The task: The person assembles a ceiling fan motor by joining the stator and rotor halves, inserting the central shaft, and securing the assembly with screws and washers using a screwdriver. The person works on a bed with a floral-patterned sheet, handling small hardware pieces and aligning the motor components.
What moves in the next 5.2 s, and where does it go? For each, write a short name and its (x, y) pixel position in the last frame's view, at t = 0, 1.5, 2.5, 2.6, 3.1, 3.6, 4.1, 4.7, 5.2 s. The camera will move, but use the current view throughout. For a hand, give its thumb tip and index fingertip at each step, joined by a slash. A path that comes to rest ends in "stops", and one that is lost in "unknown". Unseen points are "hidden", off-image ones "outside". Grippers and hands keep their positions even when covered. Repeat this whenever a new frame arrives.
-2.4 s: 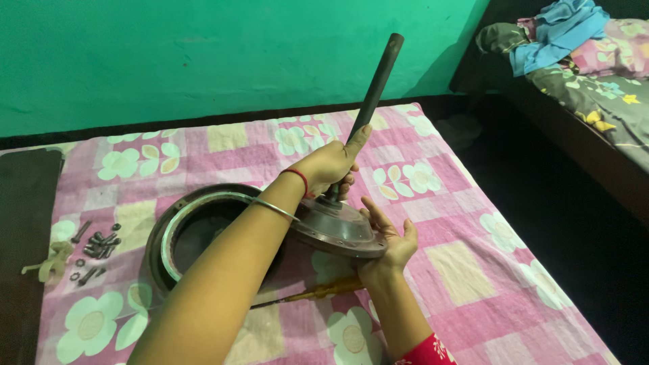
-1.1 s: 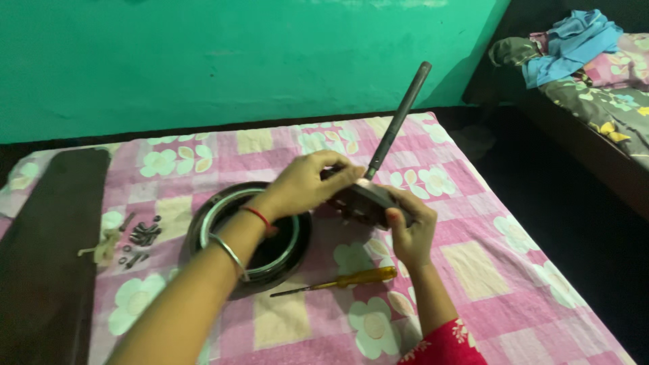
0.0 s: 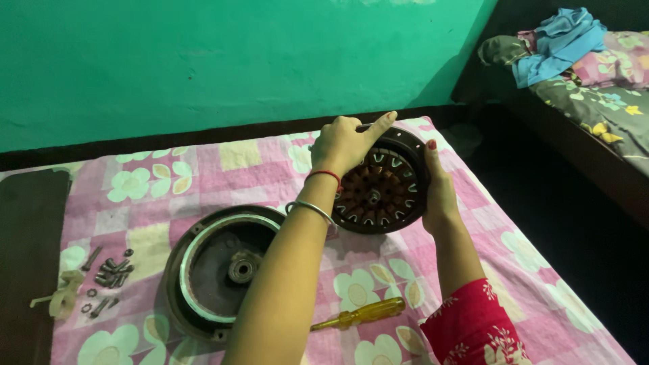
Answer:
yellow-handled screwdriver: (345, 319) (345, 319) (345, 319) (345, 319) (350, 308) (362, 209) (285, 186) stops
left hand: (396, 116)/(361, 150) (196, 259)/(170, 232) (163, 270)/(158, 246) (164, 270)/(158, 246) (166, 272)/(161, 249) (167, 266)/(159, 244) (162, 269)/(155, 246) stops
right hand: (435, 143)/(405, 151) (343, 222)/(387, 199) (282, 247)/(289, 221) (296, 249)/(299, 231) (368, 316)/(358, 290) (381, 212)/(373, 189) (292, 161)/(305, 117) (295, 160)/(310, 117) (279, 181)/(298, 123)

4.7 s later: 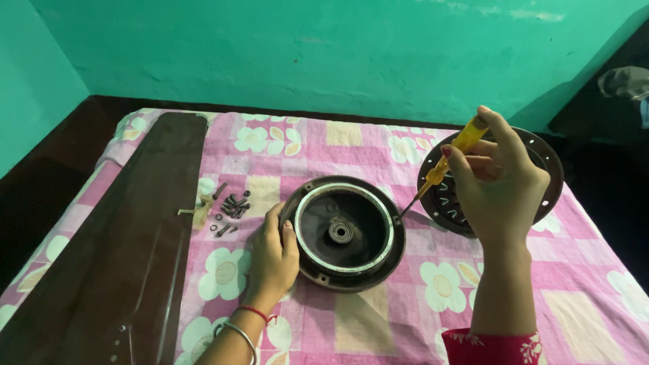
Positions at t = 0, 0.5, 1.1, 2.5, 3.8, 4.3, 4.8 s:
yellow-handled screwdriver: (440, 170) (435, 170) (489, 147) (337, 151) (396, 215) (378, 234) (332, 234)
right hand: (448, 149)/(481, 111) (424, 166)/(466, 114) (459, 129)/(508, 122) (320, 154)/(371, 98) (385, 211)/(473, 152) (362, 239)/(443, 174) (327, 250)/(356, 167)

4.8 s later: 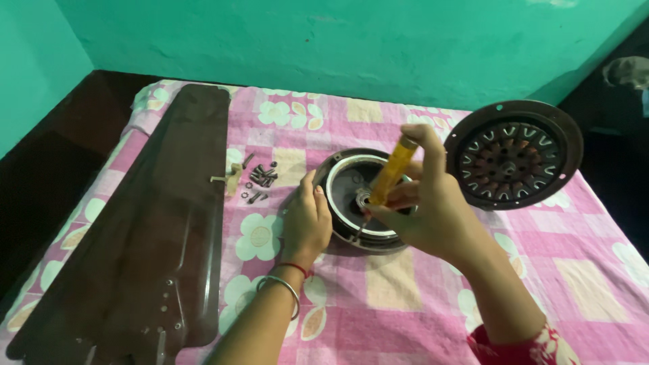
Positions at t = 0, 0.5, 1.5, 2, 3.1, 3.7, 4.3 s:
yellow-handled screwdriver: (382, 189) (395, 210) (409, 177) (430, 171) (424, 174) (409, 172) (405, 164)
right hand: (373, 205)/(410, 127) (381, 224)/(442, 177) (396, 185)/(453, 149) (421, 166)/(487, 136) (411, 177)/(476, 147) (403, 174)/(453, 138) (405, 166)/(442, 122)

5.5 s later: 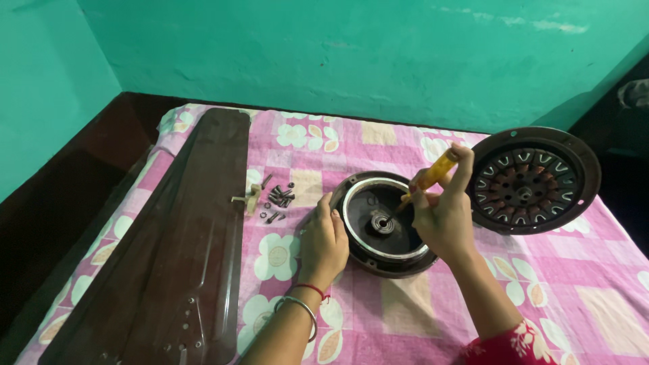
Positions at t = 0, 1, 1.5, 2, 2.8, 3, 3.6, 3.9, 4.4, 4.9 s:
yellow-handled screwdriver: (420, 186) (507, 213) (484, 230) (469, 249) (477, 287) stops
left hand: (334, 212)/(329, 193) (333, 214)/(329, 194) (333, 215)/(332, 195) (333, 214)/(333, 195) (347, 214)/(339, 191) (389, 219)/(384, 192) (538, 231)/(584, 166) (530, 201)/(597, 164) (552, 223)/(584, 154) (562, 219)/(577, 149)
right hand: (418, 187)/(455, 143) (521, 196)/(578, 186) (473, 236)/(474, 202) (459, 256)/(461, 228) (553, 218)/(601, 208) (555, 215)/(599, 201) (580, 218)/(570, 204) stops

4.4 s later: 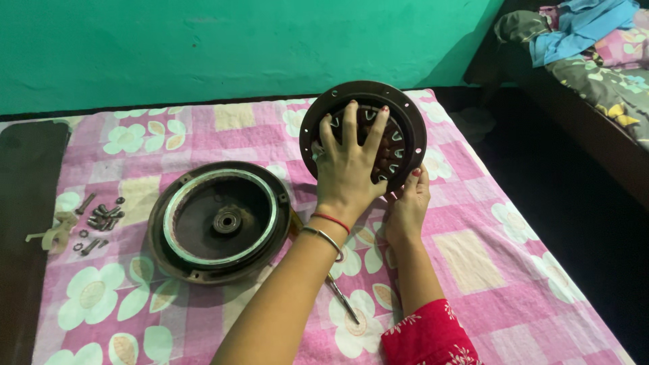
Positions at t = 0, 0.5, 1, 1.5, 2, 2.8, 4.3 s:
dark brown stator half with copper windings and shaft: (363, 139) (363, 138) (366, 138) (364, 136) (366, 138) (364, 135) (359, 152)
left hand: (386, 183)/(387, 108) (394, 177)/(379, 105) (415, 164)/(356, 100) (410, 169)/(377, 100) (390, 178)/(404, 112) (368, 153)/(419, 144) (363, 166)/(407, 160)
right hand: (417, 169)/(409, 157) (416, 169)/(409, 157) (420, 168)/(408, 156) (418, 169)/(407, 157) (418, 170)/(407, 158) (416, 169)/(409, 155) (387, 101)/(373, 120)

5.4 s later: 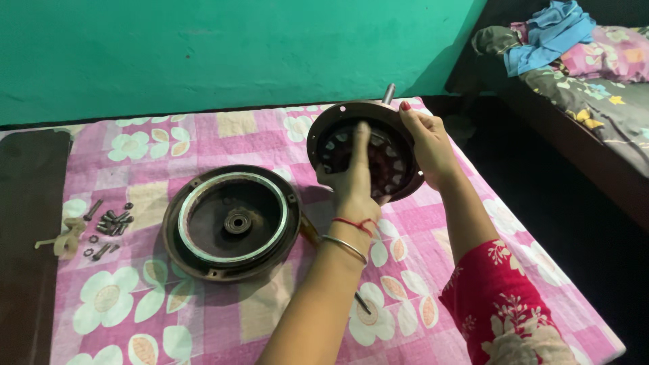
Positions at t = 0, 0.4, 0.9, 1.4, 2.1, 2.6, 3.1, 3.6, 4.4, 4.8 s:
left hand: (366, 127)/(323, 160) (398, 162)/(306, 136) (379, 193)/(390, 139) (368, 194)/(388, 137) (379, 130)/(327, 168) (395, 189)/(359, 122) (402, 166)/(320, 138) (395, 179)/(336, 120) (380, 138)/(295, 158) (372, 182)/(389, 130)

